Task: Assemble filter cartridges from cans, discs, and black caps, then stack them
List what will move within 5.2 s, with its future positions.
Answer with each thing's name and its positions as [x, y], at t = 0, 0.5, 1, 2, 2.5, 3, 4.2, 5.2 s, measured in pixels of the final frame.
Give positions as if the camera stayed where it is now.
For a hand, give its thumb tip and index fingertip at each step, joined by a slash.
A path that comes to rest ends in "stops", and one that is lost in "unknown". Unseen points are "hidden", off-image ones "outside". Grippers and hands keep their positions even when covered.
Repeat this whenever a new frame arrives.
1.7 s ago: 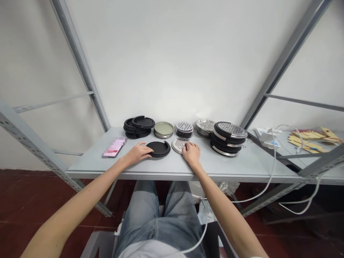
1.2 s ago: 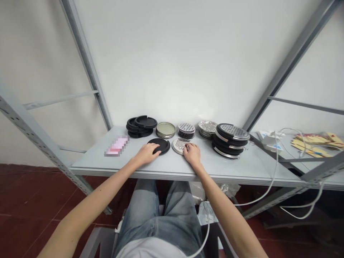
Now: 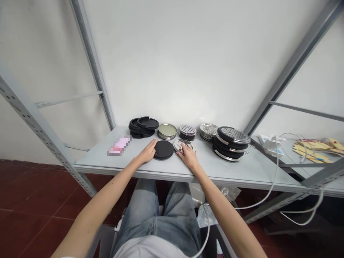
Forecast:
black plastic cap: [163, 149] [165, 148] [166, 150] [168, 149] [168, 149] [169, 150] [170, 150] [171, 152]
metal can with perforated lid: [184, 147] [181, 146] [176, 148] [175, 148] [175, 148] stops
left hand: [154, 149]/[157, 139] [160, 147]/[160, 142] [164, 150]/[168, 146] [166, 149]/[165, 142] [166, 150]/[166, 144] [170, 158]/[168, 146] stops
right hand: [177, 152]/[179, 146] [177, 151]/[176, 146] [174, 159]/[171, 152] [185, 148]/[185, 146] stops

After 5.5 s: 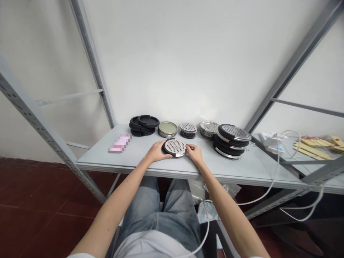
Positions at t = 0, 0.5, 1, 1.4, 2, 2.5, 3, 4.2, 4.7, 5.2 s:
left hand: [172, 157]/[168, 141] [171, 154]/[166, 142] [170, 155]/[166, 142] [152, 138]/[145, 132] [170, 157]/[167, 142] [165, 145]/[164, 141] [171, 154]/[168, 143] unknown
right hand: [187, 146]/[184, 145] [186, 146]/[185, 144] [187, 145]/[184, 144] [187, 145]/[184, 145] [184, 147]/[182, 148] [180, 149]/[181, 140] [183, 148]/[183, 141] [183, 152]/[182, 146] stops

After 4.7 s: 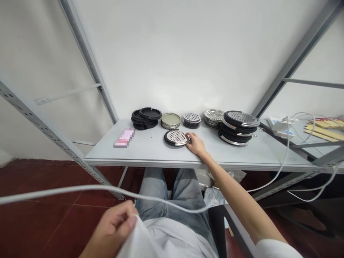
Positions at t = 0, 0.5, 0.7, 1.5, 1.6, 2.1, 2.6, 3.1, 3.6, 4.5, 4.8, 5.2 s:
black plastic cap: [176, 138] [175, 139] [176, 139] [175, 137] [176, 136] [175, 137] [176, 137] [175, 136] [176, 136] [217, 115] [259, 98] [242, 111]
metal can with perforated lid: [177, 137] [176, 137] [177, 138] [177, 136] [177, 135] [177, 135] [177, 136] [176, 135] [177, 135] [219, 113] [261, 95] [243, 108]
left hand: [146, 256]/[145, 253] outside [157, 161]/[160, 160] [172, 144]/[170, 133] [172, 143]/[170, 133] [172, 145]/[169, 135] [172, 146]/[170, 135] [171, 142]/[170, 133] [171, 143]/[171, 135] [166, 137]/[167, 136] [164, 135]/[166, 140] [166, 136]/[167, 142]
right hand: [187, 142]/[185, 135] [187, 143]/[185, 135] [187, 142]/[184, 134] [187, 141]/[185, 133] [187, 141]/[186, 132] [191, 138]/[189, 138] [186, 143]/[183, 134] [184, 140]/[182, 133] [183, 141]/[182, 132] [230, 118]/[231, 112] [263, 104]/[266, 97] [247, 116]/[245, 111]

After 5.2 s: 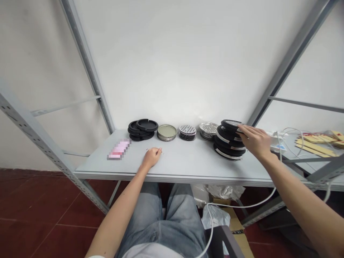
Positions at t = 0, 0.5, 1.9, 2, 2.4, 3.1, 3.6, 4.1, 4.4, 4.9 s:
left hand: [161, 149]/[162, 154] [161, 148]/[162, 153] [162, 151]/[164, 149] [163, 152]/[164, 148] [166, 156]/[165, 149] [165, 152]/[166, 151] [165, 152]/[165, 151] [166, 141]/[167, 138] [164, 139]/[168, 137] [164, 137]/[165, 137]
right hand: [240, 132]/[237, 127] [237, 136]/[235, 130] [201, 151]/[195, 147] [189, 152]/[185, 149] [173, 152]/[172, 149] [174, 153]/[173, 150] stops

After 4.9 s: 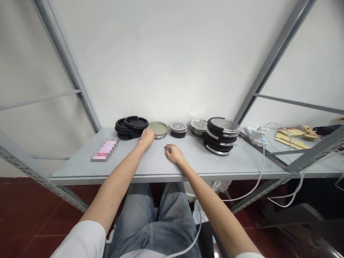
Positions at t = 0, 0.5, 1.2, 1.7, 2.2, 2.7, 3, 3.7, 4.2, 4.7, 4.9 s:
shallow can with olive interior: [158, 128] [159, 127] [162, 148] stops
left hand: [154, 136]/[156, 135] [158, 133]/[160, 135] [157, 154]/[160, 154] [159, 155]/[158, 151] [155, 151]/[155, 149] stops
right hand: [167, 150]/[164, 148] [166, 150]/[164, 148] [175, 144]/[172, 145] [174, 146]/[172, 146] [174, 146]/[172, 147] [173, 147]/[172, 148] [173, 148]/[172, 147] [176, 140]/[175, 136] [178, 141]/[179, 131] stops

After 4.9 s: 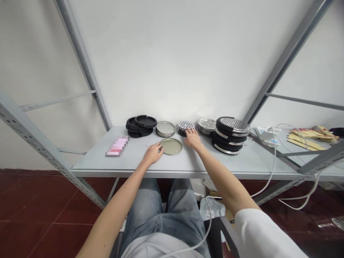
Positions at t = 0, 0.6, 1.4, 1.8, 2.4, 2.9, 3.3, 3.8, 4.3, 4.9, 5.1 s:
perforated metal disc: [187, 126] [186, 125] [191, 122] [180, 129] [173, 144] [173, 145] [173, 145] stops
right hand: [186, 139]/[185, 130] [186, 138]/[184, 130] [190, 132]/[189, 123] [188, 140]/[181, 131] [185, 159]/[178, 148] [183, 159]/[179, 148] [183, 159]/[178, 150] [183, 147]/[181, 144] [179, 146]/[178, 146] stops

